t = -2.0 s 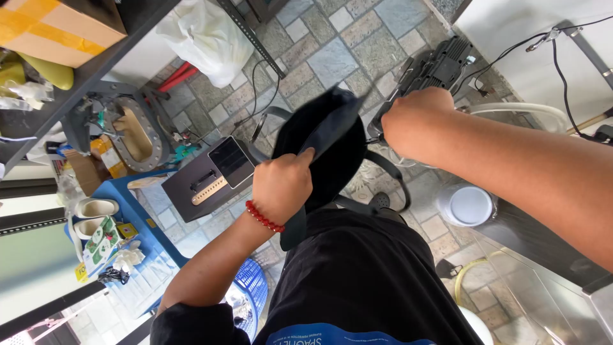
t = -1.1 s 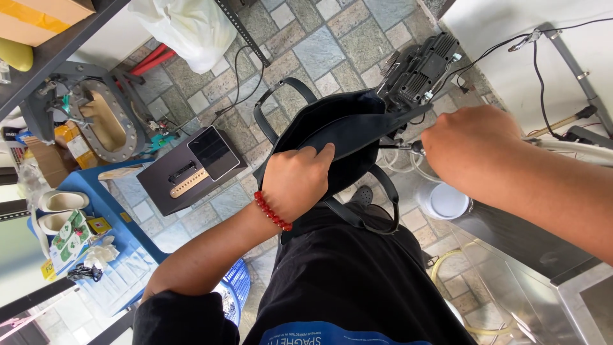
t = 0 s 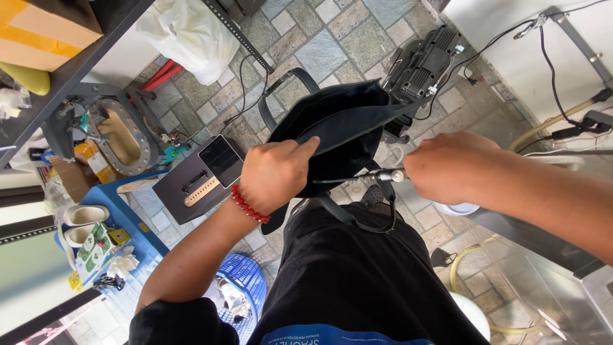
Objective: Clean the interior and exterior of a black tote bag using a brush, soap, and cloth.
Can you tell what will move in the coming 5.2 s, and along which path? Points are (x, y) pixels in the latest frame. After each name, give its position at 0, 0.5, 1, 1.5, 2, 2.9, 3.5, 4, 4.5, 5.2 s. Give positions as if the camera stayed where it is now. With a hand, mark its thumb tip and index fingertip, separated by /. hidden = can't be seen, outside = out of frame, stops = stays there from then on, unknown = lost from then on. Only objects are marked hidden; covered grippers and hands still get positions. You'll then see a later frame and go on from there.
black tote bag: (335, 139) (342, 131) (345, 133) (351, 125) (354, 122) (351, 135) (342, 143) (320, 131) (334, 134) (340, 131)
metal air blow gun with hose: (391, 175) (351, 179) (363, 177) (351, 163) (373, 154) (421, 177) (445, 165) (400, 180) (398, 179) (432, 186)
left hand: (302, 156)/(317, 140) (304, 156)/(322, 143) (304, 157)/(322, 144) (314, 148)/(332, 137) (323, 147)/(339, 139) (317, 154)/(329, 147) (293, 129)/(301, 119) (275, 120)/(284, 102) (267, 125)/(277, 108) (282, 117)/(290, 97)
right hand: (433, 180)/(438, 181) (390, 187)/(389, 187) (394, 180)/(398, 183) (384, 177)/(381, 174) (394, 179)/(388, 161) (461, 187)/(458, 191) (484, 187)/(489, 187) (430, 190)/(431, 183) (429, 190)/(430, 179) (470, 202)/(472, 193)

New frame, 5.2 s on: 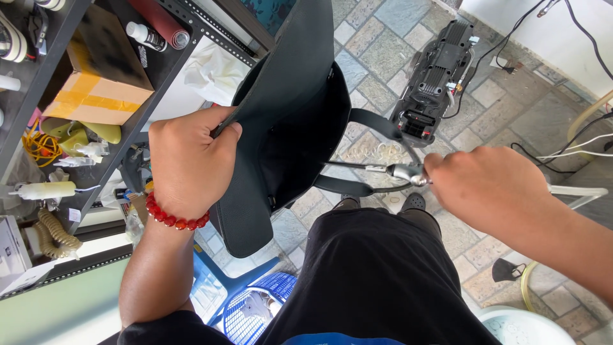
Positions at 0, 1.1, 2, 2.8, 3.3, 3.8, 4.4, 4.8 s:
black tote bag: (287, 129) (296, 126) (282, 128) (314, 151) (266, 180) (217, 173) (253, 128) (269, 141)
metal air blow gun with hose: (407, 173) (437, 151) (426, 129) (376, 136) (312, 116) (259, 103) outside outside
left hand: (234, 124)/(238, 108) (243, 120)/(250, 108) (251, 124)/(253, 118) (298, 148)/(288, 148) (246, 190)/(244, 178) (200, 216)/(211, 189) (211, 132)/(231, 119) (250, 165)/(221, 150)
right hand: (445, 184)/(449, 175) (493, 167)/(499, 163) (483, 148)/(492, 143) (360, 149)/(372, 141) (301, 139)/(306, 128) (243, 132)/(258, 125) (267, 41)/(284, 27) (325, 43)/(345, 32)

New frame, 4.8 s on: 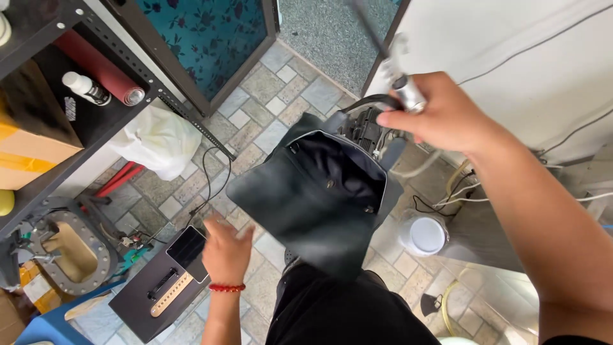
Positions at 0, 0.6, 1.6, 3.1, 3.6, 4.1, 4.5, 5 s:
black tote bag: (316, 196) (360, 218) (384, 185) (413, 191) (408, 190) (448, 205) (401, 203) (388, 207)
metal air blow gun with hose: (406, 91) (456, 231) (347, 198) (387, 223) (394, 226) (389, 198) (419, 234) (374, 209)
left hand: (255, 225)/(220, 212) (388, 119)/(373, 132) (329, 97)/(312, 109) (379, 119)/(345, 138) (380, 116)/(350, 133) (415, 194)/(399, 162) (425, 188)/(395, 204) (369, 158)/(354, 176)
right hand: (382, 120)/(392, 113) (438, 233)/(431, 218) (354, 204)/(356, 197) (406, 228)/(406, 227) (412, 239)/(410, 236) (389, 206)/(397, 197) (352, 194)/(339, 189) (351, 183)/(347, 177)

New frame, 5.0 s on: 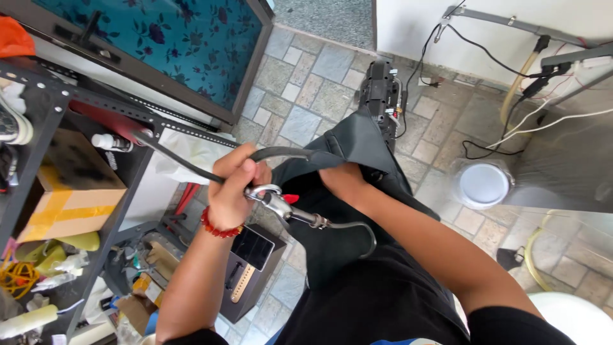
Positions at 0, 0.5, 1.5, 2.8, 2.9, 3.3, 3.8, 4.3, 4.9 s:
black tote bag: (340, 187) (329, 174) (335, 165) (341, 177) (345, 177) (348, 179) (356, 178) (368, 172) (369, 180)
metal air blow gun with hose: (278, 205) (267, 203) (344, 202) (383, 171) (379, 201) (388, 174) (377, 196) (345, 206) (364, 159)
left hand: (249, 160)/(255, 177) (241, 161)/(248, 176) (282, 138)/(281, 145) (239, 167)/(247, 179) (244, 169)/(251, 179) (245, 177)/(252, 185) (246, 178)/(255, 185) (261, 188)/(270, 195) (265, 194)/(272, 201)
right hand: (320, 166)/(316, 160) (323, 168)/(327, 166) (364, 217)/(382, 188) (420, 187)/(421, 184) (425, 207)/(425, 207) (434, 195)/(433, 193) (419, 208)/(414, 204) (391, 226)/(385, 224) (393, 181)/(394, 168)

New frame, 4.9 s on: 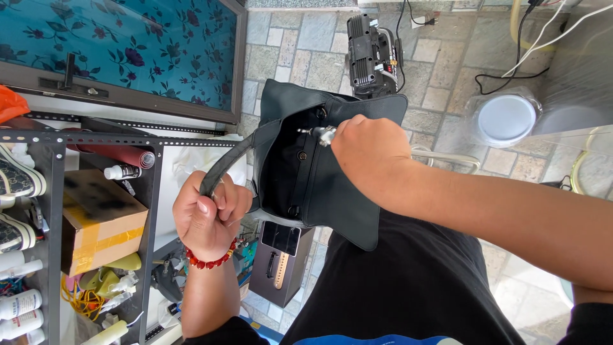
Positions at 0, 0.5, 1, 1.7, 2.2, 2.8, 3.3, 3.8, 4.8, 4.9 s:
black tote bag: (316, 161) (313, 160) (307, 155) (303, 167) (296, 163) (296, 164) (294, 180) (290, 171) (307, 160) (307, 157)
metal air blow gun with hose: (326, 135) (345, 128) (348, 184) (385, 154) (373, 144) (356, 169) (407, 192) (470, 191) (335, 188) (332, 189)
left hand: (199, 205)/(220, 206) (176, 193)/(202, 193) (176, 189)/(202, 189) (192, 207)/(213, 203) (180, 199)/(206, 192) (146, 220)/(175, 210) (153, 224)/(182, 218) (176, 219)/(203, 217) (185, 225)/(210, 222) (184, 231)/(211, 229)
right hand: (361, 151)/(360, 137) (384, 145)/(386, 136) (393, 186)/(390, 183) (454, 172)/(446, 157) (451, 159)/(445, 148) (425, 175)/(404, 155) (456, 186)/(449, 179) (512, 200)/(501, 187) (379, 186)/(374, 170) (380, 182)/(369, 172)

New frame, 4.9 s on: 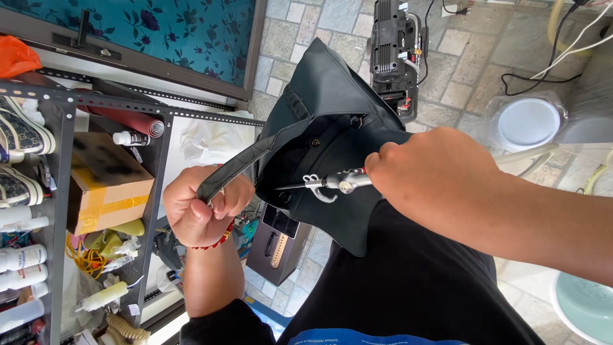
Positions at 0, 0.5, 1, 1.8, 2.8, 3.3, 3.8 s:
black tote bag: (326, 146) (331, 141) (330, 136) (362, 149) (285, 161) (300, 127) (311, 99)
metal air blow gun with hose: (346, 181) (306, 179) (336, 152) (387, 148) (439, 107) (395, 85) (395, 83)
left hand: (193, 210)/(219, 209) (201, 220)/(226, 216) (192, 208)/(219, 206) (211, 157)/(238, 160) (215, 212)/(219, 204) unknown
right hand: (398, 179)/(386, 167) (345, 185)/(341, 168) (366, 160)/(369, 148) (424, 170)/(421, 137) (434, 121)/(439, 114) (402, 89)/(404, 86) (405, 94)/(398, 100)

